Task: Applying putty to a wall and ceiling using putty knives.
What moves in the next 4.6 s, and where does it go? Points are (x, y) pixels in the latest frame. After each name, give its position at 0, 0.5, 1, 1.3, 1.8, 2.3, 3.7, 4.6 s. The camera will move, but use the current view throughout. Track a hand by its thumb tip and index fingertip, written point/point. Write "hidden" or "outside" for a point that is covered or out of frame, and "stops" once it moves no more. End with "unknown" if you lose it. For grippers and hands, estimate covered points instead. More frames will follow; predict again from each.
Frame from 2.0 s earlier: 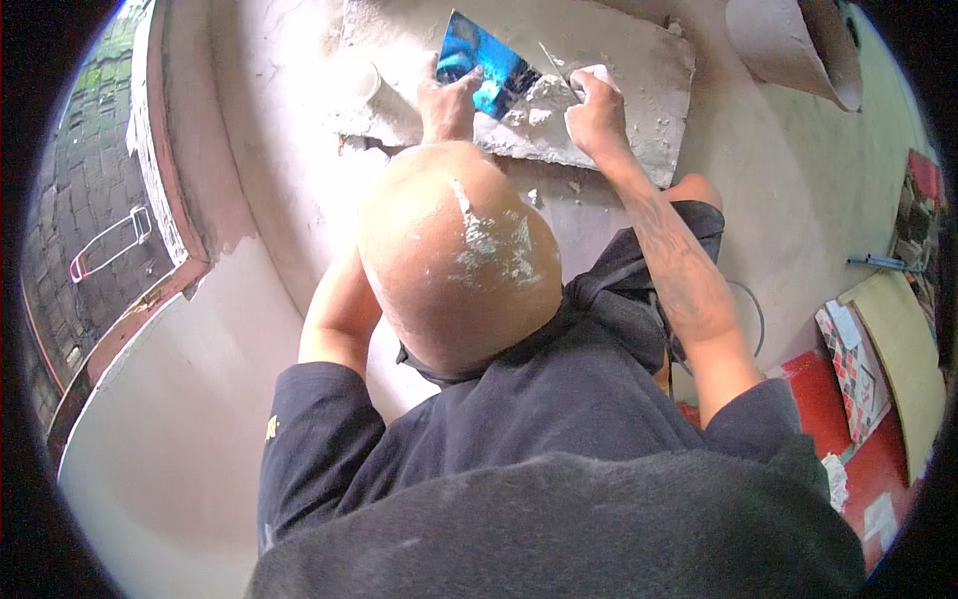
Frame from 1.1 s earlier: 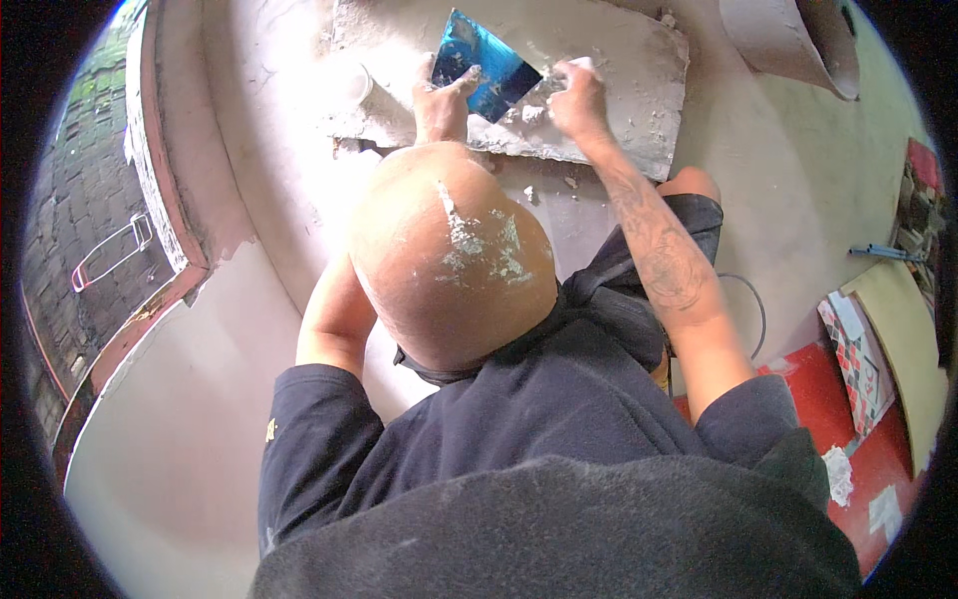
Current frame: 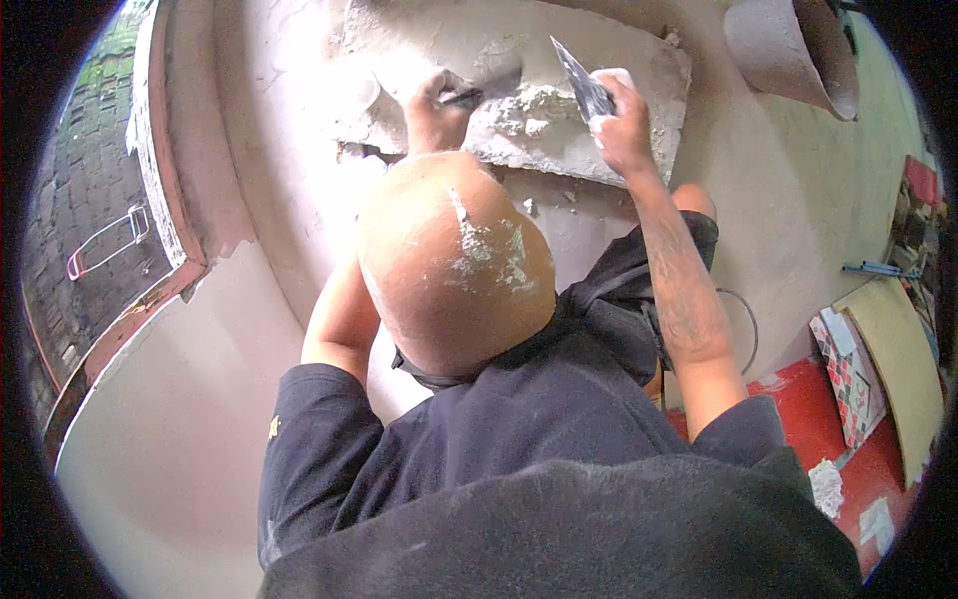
wide blue steel putty scraper: (482, 87) (505, 82) (515, 115) (515, 112) (455, 118) (524, 124) (514, 54) (510, 84)
putty-smeared blue steel scraper: (581, 82) (547, 146) (587, 116) (540, 127) (573, 120) (568, 87) (578, 75) (593, 142)
left hand: (475, 101)/(465, 85) (495, 155)/(490, 123) (481, 155)/(488, 132) (487, 157)/(494, 131) (445, 131)/(433, 124) (528, 89)/(540, 70) (484, 58)/(486, 14) (478, 105)/(490, 91)
right hand: (600, 110)/(590, 83) (580, 175)/(569, 157) (606, 129)/(587, 107) (570, 155)/(553, 134) (608, 131)/(598, 119) (551, 135)/(546, 127) (589, 79)/(589, 85) (625, 178)/(627, 169)

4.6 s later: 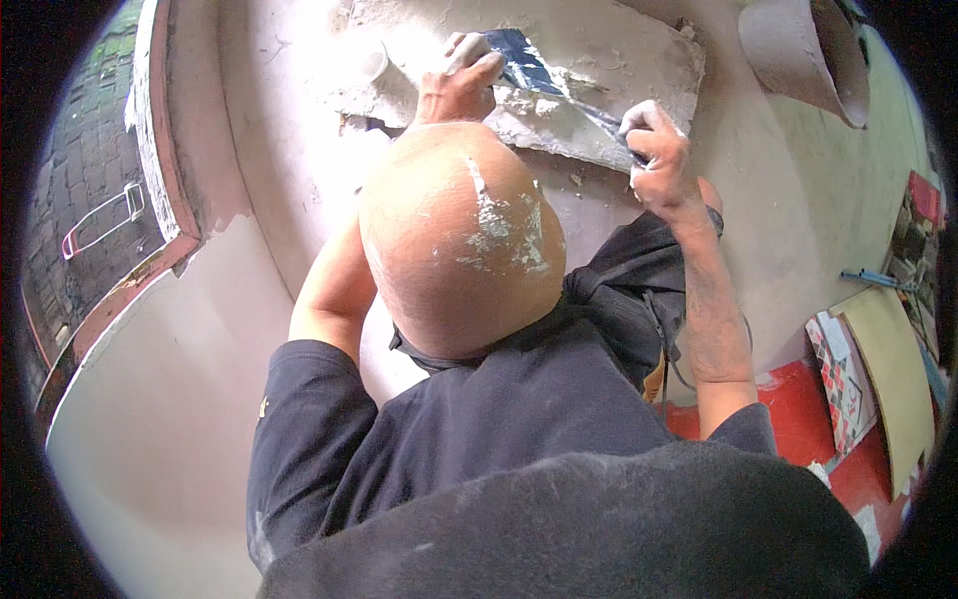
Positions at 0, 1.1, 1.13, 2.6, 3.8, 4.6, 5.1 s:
wide blue steel putty scraper: (518, 61) (500, 75) (510, 78) hidden hidden hidden hidden
putty-smeared blue steel scraper: (602, 123) (537, 87) (546, 80) (550, 53) (564, 56) (547, 26) (560, 24)
lump of white putty: (533, 102) hidden hidden (508, 70) (531, 69) (533, 71) (543, 77)
left hand: (484, 81)/(496, 68) (489, 118)/(489, 97) (490, 117)/(490, 96) unknown
right hand: (633, 161)/(635, 152) (576, 113)/(558, 104) (575, 99)/(557, 90) (575, 50)/(569, 42) (580, 51)/(565, 48) (567, 29)/(550, 26) (576, 28)/(559, 26)

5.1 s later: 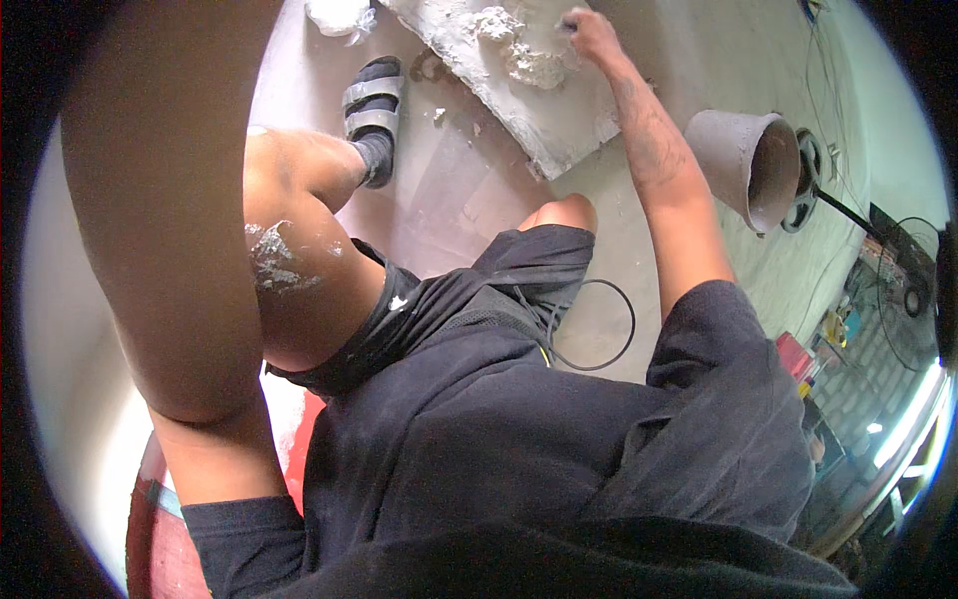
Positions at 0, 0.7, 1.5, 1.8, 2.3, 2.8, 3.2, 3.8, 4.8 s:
putty-smeared blue steel scraper: (563, 25) (533, 39) (529, 21) (534, 27) (543, 38) (553, 110) (511, 49) (550, 41) (530, 56)
lump of white putty: (518, 48) (512, 48) (521, 57) (529, 61) (530, 67) (537, 59) (494, 38) (509, 47) (495, 46)
right hand: (572, 35)/(561, 27) (554, 40)/(543, 34) (544, 19)/(529, 19) outside (567, 39)/(557, 34) (568, 85)/(572, 91) (519, 21)/(523, 22) (565, 42)/(559, 35) (551, 52)/(543, 47)

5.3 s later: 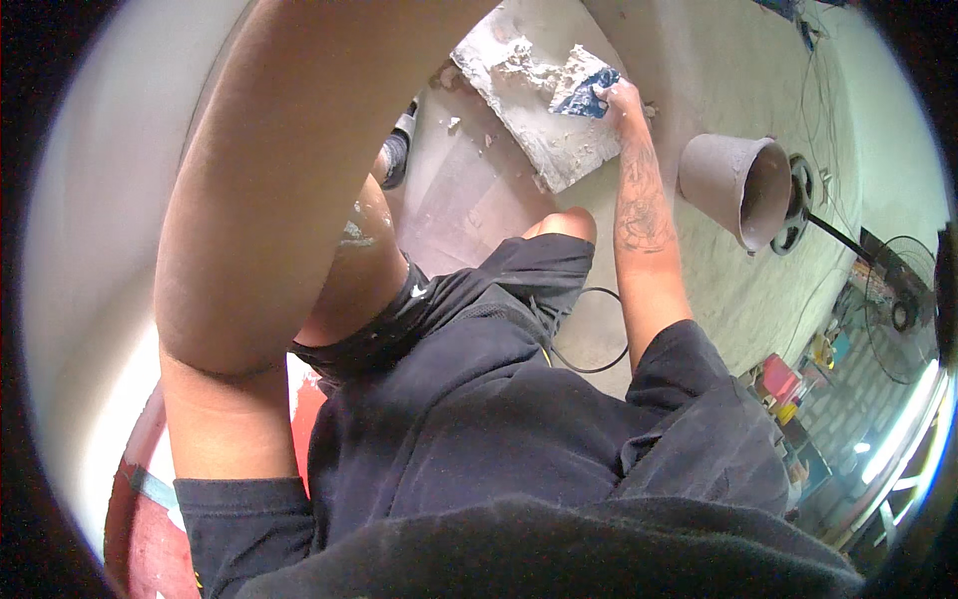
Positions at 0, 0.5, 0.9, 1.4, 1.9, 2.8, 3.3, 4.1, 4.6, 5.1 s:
wide blue steel putty scraper: hidden hidden (607, 84) (574, 64) (565, 55) (581, 49) (555, 60) (554, 88) (557, 62) (552, 77)
putty-smeared blue steel scraper: (582, 84) (597, 72) (604, 80) (601, 91) (609, 132) (604, 44) (609, 114) (600, 59) (618, 97) (583, 102)
lump of white putty: (536, 69) (570, 68) hidden hidden hidden (578, 56) stops
right hand: (603, 90)/(599, 85) (588, 79)/(586, 76) (591, 89)/(595, 85) (602, 114)/(604, 97) (613, 157)/(619, 149) (590, 61)/(597, 67) (617, 133)/(625, 129) (617, 86)/(612, 74) (638, 134)/(638, 120) (601, 123)/(594, 109)

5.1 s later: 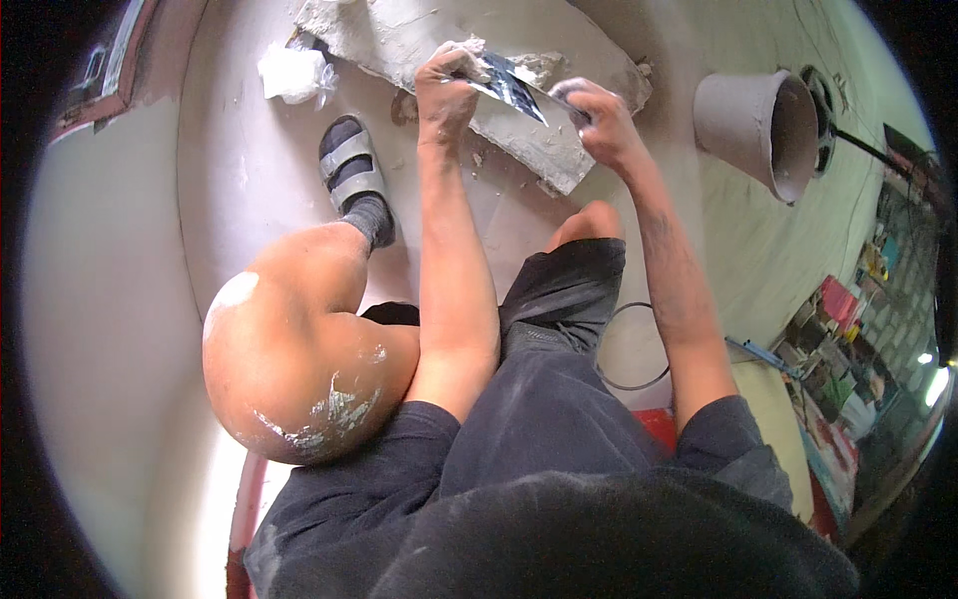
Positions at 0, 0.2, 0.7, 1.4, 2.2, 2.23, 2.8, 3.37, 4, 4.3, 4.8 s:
wide blue steel putty scraper: (506, 85) (498, 78) (451, 56) (341, 68) (358, 56) (360, 55) (372, 56) (400, 60) (410, 54) (399, 65) (404, 60)
putty-smeared blue steel scraper: (554, 99) (545, 61) (563, 75) (453, 114) (541, 59) (537, 57) (517, 76) (516, 36) (513, 30) (517, 28) (541, 51)
lump of white putty: (533, 67) (533, 67) (533, 67) (533, 67) (493, 51) (494, 51) (499, 49) (501, 64) (515, 58) (498, 75) (503, 75)
left hand: (474, 78)/(480, 70) (463, 80)/(470, 73) (455, 66)/(431, 67) (356, 79)/(332, 82) (375, 65)/(345, 68) (376, 64)/(349, 67) (385, 63)/(362, 66) (392, 65)/(373, 72) stops
right hand: (581, 116)/(569, 103) (568, 81)/(555, 68) (570, 95)/(573, 83) (442, 139)/(445, 139) (554, 73)/(553, 55) (553, 75)/(550, 57) (543, 67)/(534, 63) (541, 36)/(531, 32) (527, 31)/(521, 32) (533, 36)/(526, 39) (558, 57)/(551, 54)

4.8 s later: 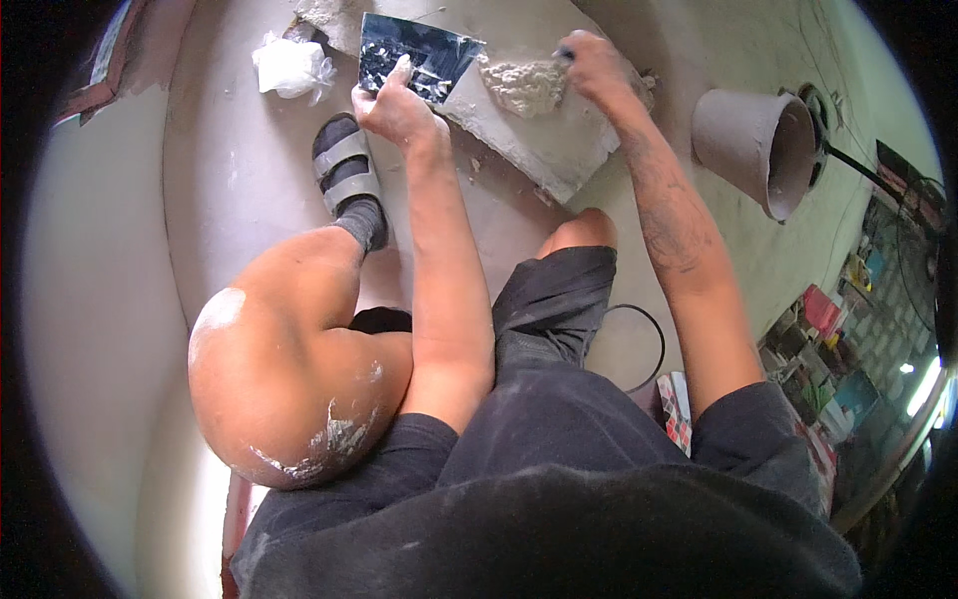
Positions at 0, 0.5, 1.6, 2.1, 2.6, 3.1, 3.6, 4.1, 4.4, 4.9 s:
wide blue steel putty scraper: (416, 57) (410, 60) (399, 63) (401, 63) (394, 64) (394, 59) (393, 59) (412, 56) (398, 64) (416, 60)
putty-smeared blue steel scraper: (554, 57) (531, 108) (531, 69) (532, 59) (508, 95) (509, 44) (519, 54) (522, 43) (541, 23) (548, 37)
lump of white putty: (524, 84) (523, 78) (501, 70) (505, 74) (496, 69) (486, 46) (491, 48) (502, 52) (498, 57) (508, 65)
left hand: (408, 61)/(387, 61) (398, 67)/(376, 69) (394, 65)/(373, 70) (394, 66)/(374, 65) (398, 60)/(376, 61) (384, 68)/(360, 66) (382, 69)/(359, 67) (398, 62)/(375, 58) (387, 70)/(367, 70) (403, 67)/(383, 66)
right hand: (571, 65)/(563, 60) (540, 90)/(547, 95) (554, 67)/(551, 62) (560, 70)/(555, 66) (532, 68)/(528, 70) (535, 58)/(534, 47) (542, 63)/(532, 54) (543, 46)/(531, 34) (555, 29)/(541, 16) (558, 42)/(544, 31)

